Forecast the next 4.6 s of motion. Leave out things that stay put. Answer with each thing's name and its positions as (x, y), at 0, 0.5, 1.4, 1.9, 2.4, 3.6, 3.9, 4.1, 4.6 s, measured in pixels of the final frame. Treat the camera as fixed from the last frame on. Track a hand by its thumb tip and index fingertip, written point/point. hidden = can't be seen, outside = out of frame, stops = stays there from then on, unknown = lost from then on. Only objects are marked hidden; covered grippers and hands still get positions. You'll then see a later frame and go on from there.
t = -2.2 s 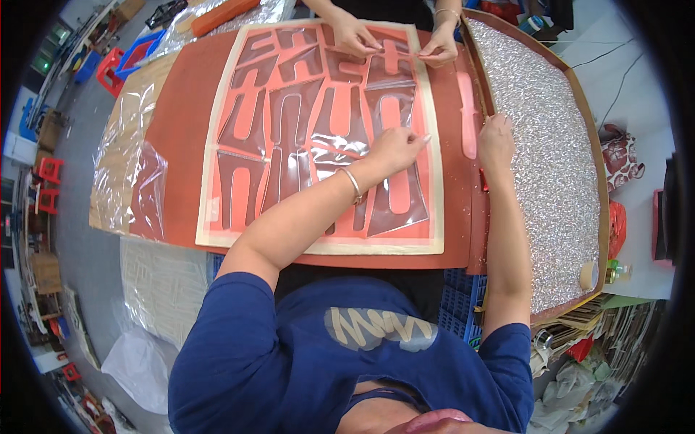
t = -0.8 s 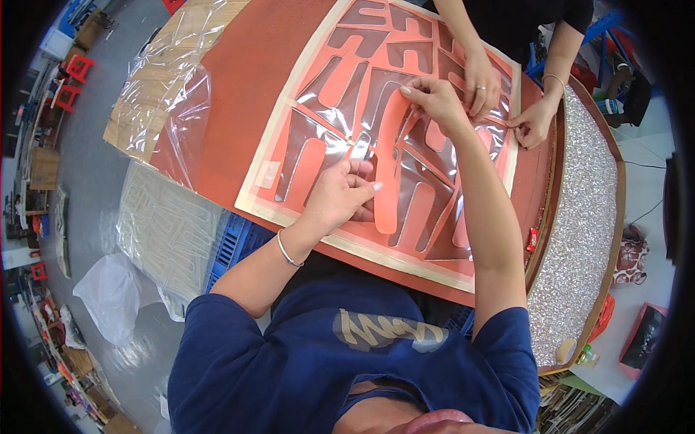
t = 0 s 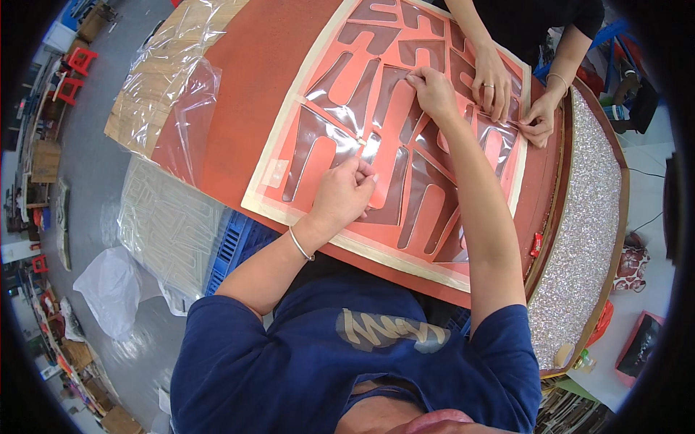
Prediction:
pink cut-out template sheet with clear film and taped border: (396, 128) (396, 128) (396, 128) (411, 119) (408, 116) (584, 230) (566, 228) (561, 232) (550, 231)
long pink strip: (389, 141) (387, 144) (389, 142) (386, 138) (378, 130) (598, 254) (573, 257) (574, 261) (570, 263)
roll of beige tape: (564, 355) (564, 355) (564, 355) (564, 355) (564, 355) (564, 355) (564, 355) (566, 353) (580, 318)
left hand: (376, 178)/(371, 177) (375, 175)/(370, 176) (364, 197)/(359, 185) (318, 185)/(305, 147) (279, 159)/(249, 129) (572, 333)/(590, 317) (531, 300)/(550, 277) (529, 304)/(550, 280) (530, 308)/(553, 285)
right hand: (410, 77)/(413, 77) (412, 96)/(410, 94) (378, 192)/(383, 170) (450, 194)/(475, 171) (472, 196)/(495, 175) (576, 336)/(573, 333) (563, 326)/(561, 327) (563, 347)/(564, 348) (566, 320)/(574, 310)

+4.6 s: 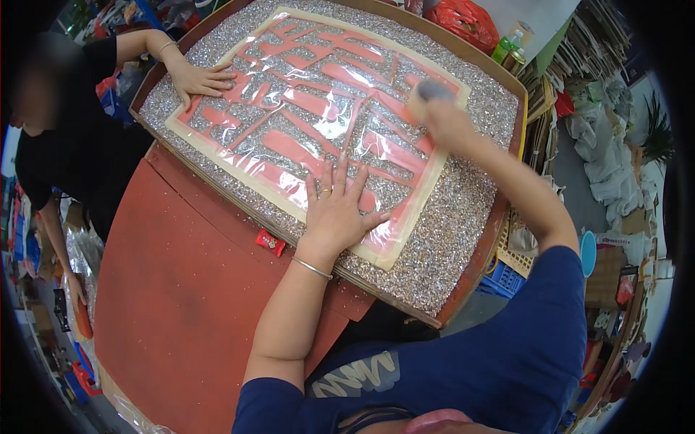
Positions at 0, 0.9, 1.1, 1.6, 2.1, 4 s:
roll of beige tape: (430, 100) (387, 51) (359, 46) (337, 43) (294, 84) (320, 117)
right hand: (433, 120)/(421, 101) (376, 61)/(384, 61) (355, 57)/(359, 58) (328, 53)/(340, 54) (296, 97)/(309, 92) (328, 118)/(334, 108)

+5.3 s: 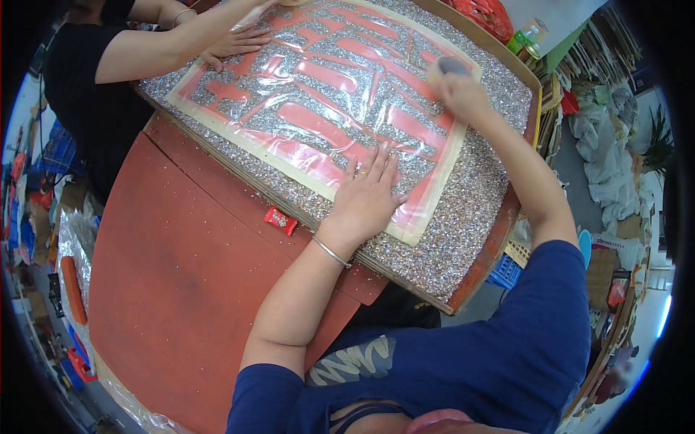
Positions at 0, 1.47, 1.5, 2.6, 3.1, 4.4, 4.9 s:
roll of beige tape: (451, 76) (405, 112) (413, 130) (424, 142) (437, 104) (446, 80) (353, 14)
left hand: (403, 197)/(392, 157) (338, 162)/(323, 134) (324, 158)/(306, 131) (311, 156)/(295, 125) (323, 155)/(297, 125) (390, 207)/(382, 176) (398, 210)/(386, 179)
right hand: (423, 98)/(431, 94) (401, 132)/(409, 124) (411, 155)/(418, 145) (420, 175)/(429, 163) (424, 127)/(433, 121) (433, 90)/(439, 91) (337, 22)/(343, 20)

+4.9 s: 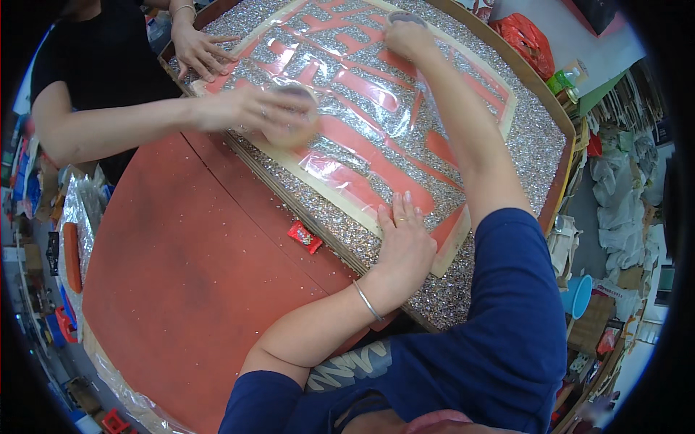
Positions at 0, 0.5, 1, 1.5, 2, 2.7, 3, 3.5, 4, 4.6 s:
pink cut-out template sheet with clear film and taped border: (364, 109) (364, 109) (364, 109) (364, 109) (364, 109) (364, 109) (364, 109) (398, 94) (422, 33) outside
long pink strip: (430, 87) (430, 87) (430, 87) (430, 87) (430, 87) (430, 87) (430, 87) (434, 85) (467, 29) outside
roll of beige tape: (405, 27) (380, 133) (425, 153) (338, 118) (375, 31) (472, 177) (549, 151) (545, 165) stops
left hand: (422, 241)/(416, 208) (415, 235)/(410, 202) (408, 233)/(407, 200) (413, 237)/(410, 205) (416, 237)/(413, 207) (413, 228)/(409, 199) (416, 228)/(406, 199) (411, 223)/(406, 201) (424, 224)/(425, 195) (428, 178)/(410, 170)
right hand: (387, 32)/(393, 31) (386, 158)/(385, 156) (426, 177)/(428, 169) (346, 148)/(353, 142) (361, 45)/(358, 40) (459, 204)/(470, 195) (533, 142)/(542, 145) (493, 108)/(493, 110) (548, 62)/(537, 75) unknown

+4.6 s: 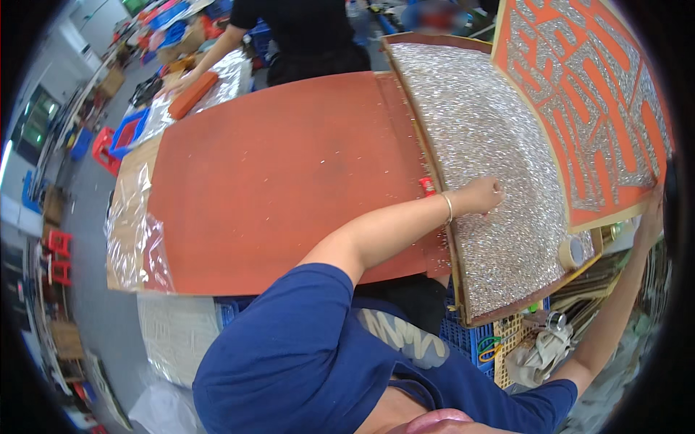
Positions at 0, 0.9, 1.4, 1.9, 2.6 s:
pink cut-out template sheet with clear film and taped border: (586, 103) (316, 178) (313, 181) (308, 181) (315, 180)
long pink strip: (608, 103) (289, 195) stops
left hand: (506, 200)/(496, 197) (215, 211)/(230, 212) (242, 264)/(229, 251) (234, 260)/(231, 261) (231, 265)/(235, 267)
right hand: (658, 187)/(656, 177) (382, 247)/(372, 236) (336, 231)/(337, 197) (317, 275)/(306, 252) (235, 260)/(238, 259)

